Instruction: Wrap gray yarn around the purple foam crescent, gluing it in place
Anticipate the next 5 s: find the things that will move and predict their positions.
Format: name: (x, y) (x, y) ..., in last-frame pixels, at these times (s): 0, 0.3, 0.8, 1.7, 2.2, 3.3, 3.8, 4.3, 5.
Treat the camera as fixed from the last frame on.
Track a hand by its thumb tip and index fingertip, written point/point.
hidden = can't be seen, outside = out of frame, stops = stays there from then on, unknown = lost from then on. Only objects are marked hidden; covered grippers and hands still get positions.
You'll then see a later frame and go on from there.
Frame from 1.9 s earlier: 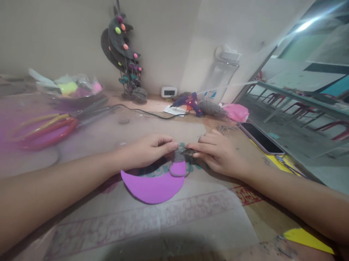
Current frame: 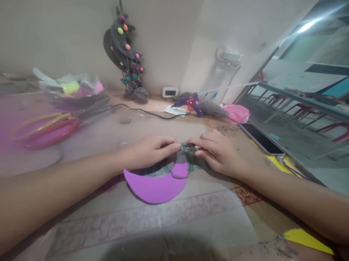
purple foam crescent: (158, 190) (160, 187) (161, 185) (168, 173) (168, 174) (168, 167) (168, 161) (164, 165) (165, 166)
blue hot glue gun: (191, 102) (191, 102) (191, 102) (190, 101) (193, 100) (201, 126) (218, 124) (211, 142) (208, 145)
left hand: (183, 146)/(172, 159) (182, 143)/(173, 157) (180, 141)/(171, 154) (176, 132)/(169, 145) (176, 132)/(169, 146) (171, 124)/(164, 140) (171, 126)/(167, 137) (173, 128)/(166, 138) (173, 129)/(167, 139)
right hand: (196, 153)/(188, 144) (195, 152)/(187, 144) (197, 149)/(189, 140) (197, 112)/(198, 103) (191, 108)/(192, 108) (186, 138)/(188, 140) (206, 134)/(202, 144) (201, 152)/(203, 155) (198, 153)/(206, 156)

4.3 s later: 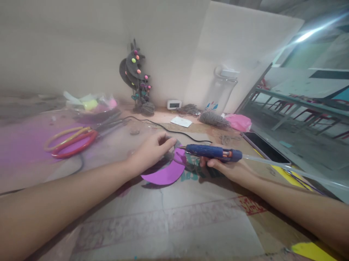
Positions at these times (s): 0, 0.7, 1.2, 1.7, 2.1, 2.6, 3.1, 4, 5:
blue hot glue gun: (212, 152) (209, 154) (209, 154) (209, 154) (210, 154) (210, 153) (210, 152) (211, 149) (208, 115)
right hand: (203, 161)/(206, 164) (201, 162)/(209, 164) (200, 162)/(209, 164) (200, 163)/(210, 165) (201, 161)/(209, 164) (202, 161)/(210, 164) (202, 160)/(206, 160) (203, 156)/(201, 154) (205, 123)/(207, 123)

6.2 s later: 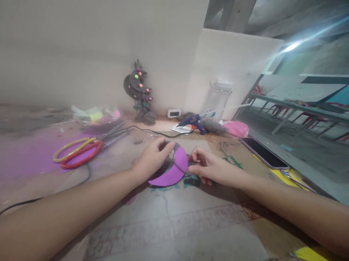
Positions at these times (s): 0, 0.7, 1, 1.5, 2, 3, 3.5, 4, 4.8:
purple foam crescent: (174, 174) (176, 183) (177, 187) (176, 189) (175, 188) (175, 195) (176, 201) (181, 185) (181, 189)
small bundle of gray yarn: (191, 165) (193, 162) (193, 162) (197, 161) (196, 161) (195, 163) (197, 163) (199, 163) (199, 167)
left hand: (175, 142)/(171, 151) (180, 151)/(176, 159) (181, 153)/(176, 161) (183, 154)/(178, 164) (183, 154)/(177, 162) (185, 158)/(178, 165) (188, 160)/(180, 169) (183, 151)/(177, 160) (185, 153)/(179, 161)
right hand: (186, 170)/(195, 163) (197, 166)/(194, 167) (190, 160)/(193, 164) (195, 152)/(198, 160) (194, 155)/(197, 162) (193, 156)/(196, 163) (194, 157)/(195, 164) (196, 152)/(201, 162) (192, 161)/(190, 149)

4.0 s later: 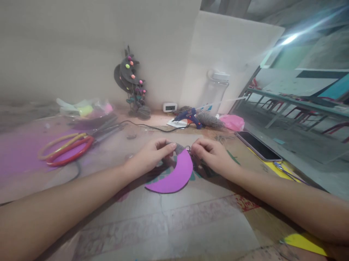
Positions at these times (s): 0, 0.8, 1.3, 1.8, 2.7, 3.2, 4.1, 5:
purple foam crescent: (176, 180) (176, 183) (176, 187) (176, 192) (177, 178) (180, 178) (180, 183) (173, 191)
small bundle of gray yarn: (195, 157) (194, 161) (194, 161) (195, 162) (195, 157) (196, 162) (195, 158) (201, 138)
left hand: (178, 145)/(172, 154) (180, 147)/(174, 155) (180, 149)/(175, 157) (183, 153)/(178, 161) (177, 144)/(172, 152) (180, 148)/(178, 156) (181, 151)/(177, 157) (181, 155)/(177, 161)
right hand: (192, 146)/(196, 156) (187, 155)/(185, 143) (187, 155)/(188, 155) (187, 153)/(190, 157) (192, 145)/(193, 153) (187, 153)/(194, 163) (190, 150)/(187, 138) (197, 136)/(194, 137)

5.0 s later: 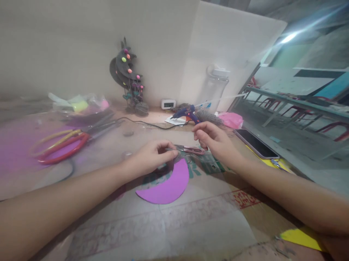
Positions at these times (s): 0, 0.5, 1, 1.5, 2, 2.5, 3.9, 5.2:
purple foam crescent: (171, 189) (177, 188) (174, 189) (163, 196) stops
small bundle of gray yarn: (200, 136) (189, 148) (199, 133) (192, 157) (189, 162) stops
left hand: (179, 153)/(175, 159) (180, 150)/(174, 159) (180, 151)/(175, 159) (181, 154)/(175, 164) (181, 157)/(176, 167) stops
right hand: (196, 134)/(193, 135) (188, 149)/(185, 149) (198, 130)/(196, 133) (197, 157)/(189, 150) (194, 162)/(185, 155) (193, 163)/(185, 156) (194, 163)/(186, 156) (195, 165)/(187, 160)

